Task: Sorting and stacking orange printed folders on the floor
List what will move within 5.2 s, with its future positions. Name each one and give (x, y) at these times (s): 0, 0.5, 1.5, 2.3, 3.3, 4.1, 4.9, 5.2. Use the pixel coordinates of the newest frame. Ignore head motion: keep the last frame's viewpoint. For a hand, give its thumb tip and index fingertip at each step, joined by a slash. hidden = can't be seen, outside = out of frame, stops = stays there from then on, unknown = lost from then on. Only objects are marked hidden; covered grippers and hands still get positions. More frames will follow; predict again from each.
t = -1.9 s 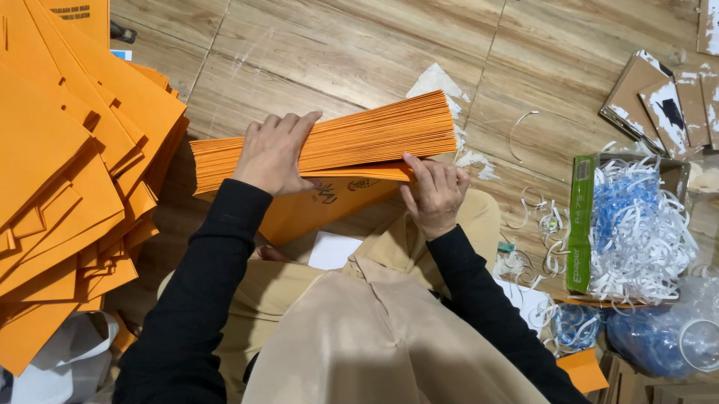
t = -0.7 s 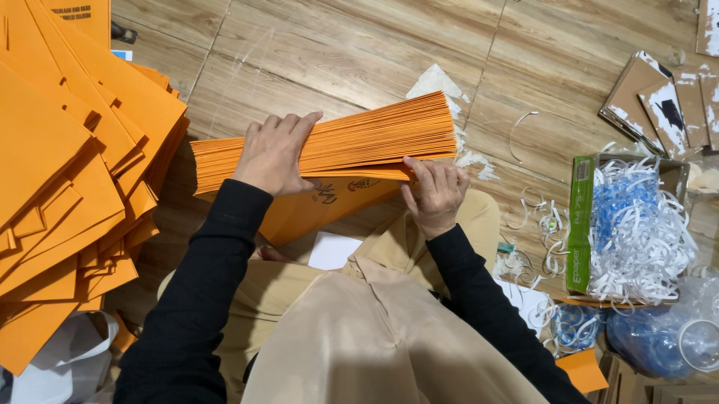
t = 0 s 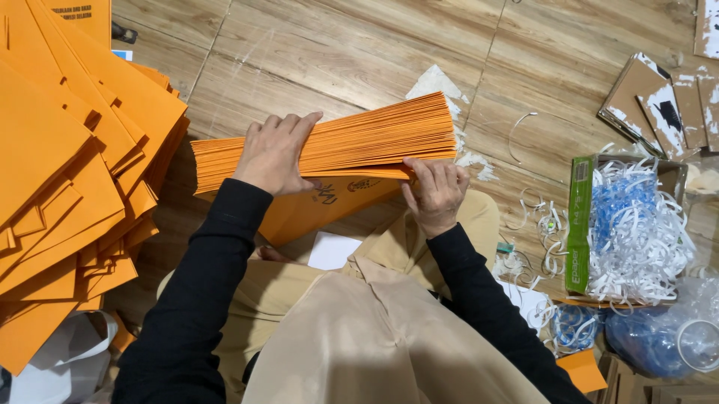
right hand: (401, 179)/(409, 158) (400, 180)/(409, 160) (401, 178)/(407, 157) (396, 186)/(404, 154) (396, 183)/(402, 152) (396, 182)/(402, 156) (387, 184)/(399, 151) (387, 185)/(401, 153)

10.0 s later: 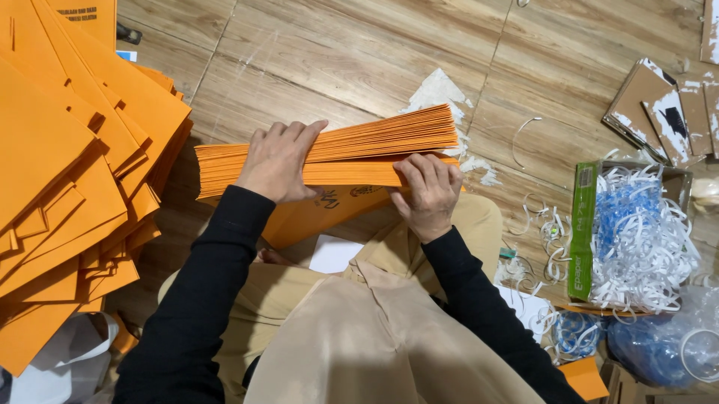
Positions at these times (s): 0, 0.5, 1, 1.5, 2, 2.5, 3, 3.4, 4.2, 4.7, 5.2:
right hand: (391, 182)/(396, 162) (387, 181)/(394, 152) (389, 183)/(396, 159) (385, 181)/(392, 150) (384, 173)/(392, 142) (385, 172)/(388, 142) (386, 172)/(393, 149) (382, 170)/(388, 134) (383, 173)/(387, 137) (380, 172)/(384, 129) (384, 174)/(385, 132)

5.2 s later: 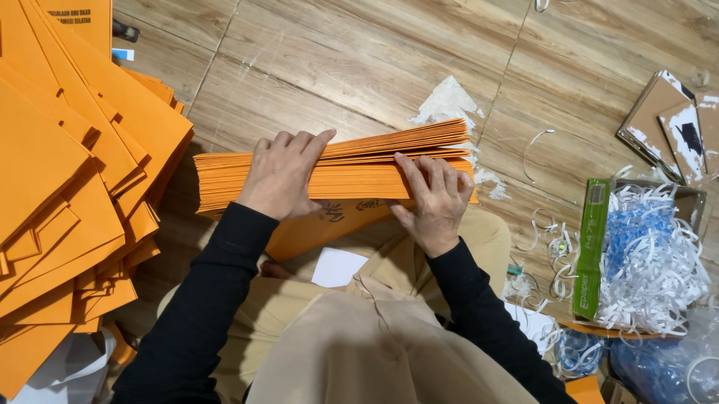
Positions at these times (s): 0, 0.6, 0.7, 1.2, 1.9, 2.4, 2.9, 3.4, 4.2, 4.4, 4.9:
right hand: (395, 195)/(397, 155) (393, 194)/(397, 152) (392, 195)/(396, 147) (392, 194)/(395, 148) (394, 198)/(397, 148) (395, 201)/(399, 162) (392, 200)/(397, 144) (382, 193)/(397, 145) stops

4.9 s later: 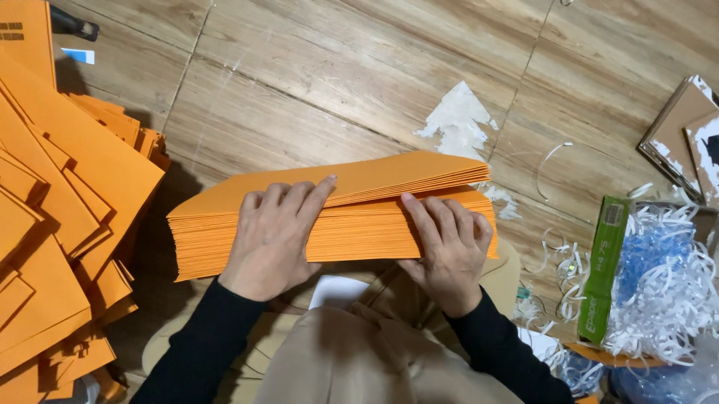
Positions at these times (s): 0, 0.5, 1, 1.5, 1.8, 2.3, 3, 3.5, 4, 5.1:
thick stack of orange folders: (334, 220) (333, 219) (336, 220) (336, 219) (336, 218) (338, 226) (409, 353) hidden (394, 329) (385, 192)
left hand: (309, 269)/(329, 181) (310, 267)/(330, 181) (311, 268)/(329, 181) (311, 267)/(329, 182) (309, 265)/(328, 181) (305, 258)/(323, 198) (299, 262)/(315, 223) (308, 247)/(292, 218) (309, 239)/(301, 202) (306, 213)/(303, 206)
right hand: (386, 253)/(405, 197) (386, 249)/(403, 199) (385, 252)/(405, 197) (386, 255)/(402, 194) (383, 254)/(402, 195) (397, 246)/(423, 189) (438, 213)/(466, 142) (475, 314)/(518, 236) (427, 256)/(385, 168) (436, 197)/(448, 160)

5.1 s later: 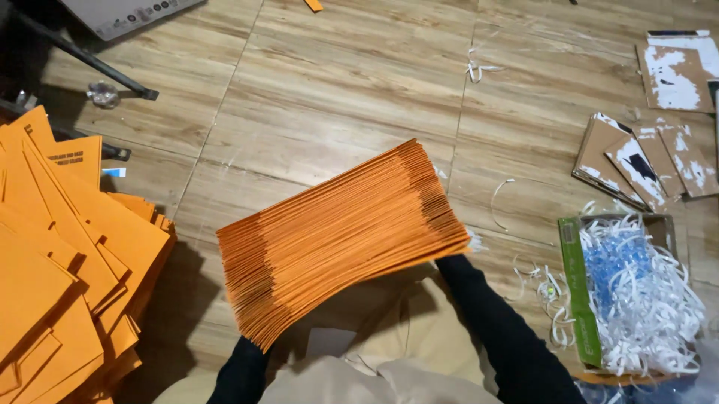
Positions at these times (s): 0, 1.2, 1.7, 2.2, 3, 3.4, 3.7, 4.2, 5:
thick stack of orange folders: (343, 241) (303, 173) (221, 92) (197, 81) (133, 109) stops
orange printed folder: (25, 286) (25, 286) (25, 286) (25, 286) (25, 286) (25, 286) outside (92, 271) (268, 88)
orange printed folder: hidden hidden hidden hidden hidden hidden hidden outside (52, 276)
left hand: (298, 282)/(295, 276) (250, 266)/(242, 256) (266, 259)/(242, 247) (269, 263)/(242, 248) (267, 296)/(261, 285) outside outside outside outside
right hand: (394, 243)/(400, 212) (349, 178)/(360, 186) (259, 106)/(283, 120) (242, 77)/(244, 87) (255, 233)/(258, 242) (70, 247)/(91, 214) (65, 270)/(92, 227) (205, 308)/(216, 298) (343, 166)/(337, 146)

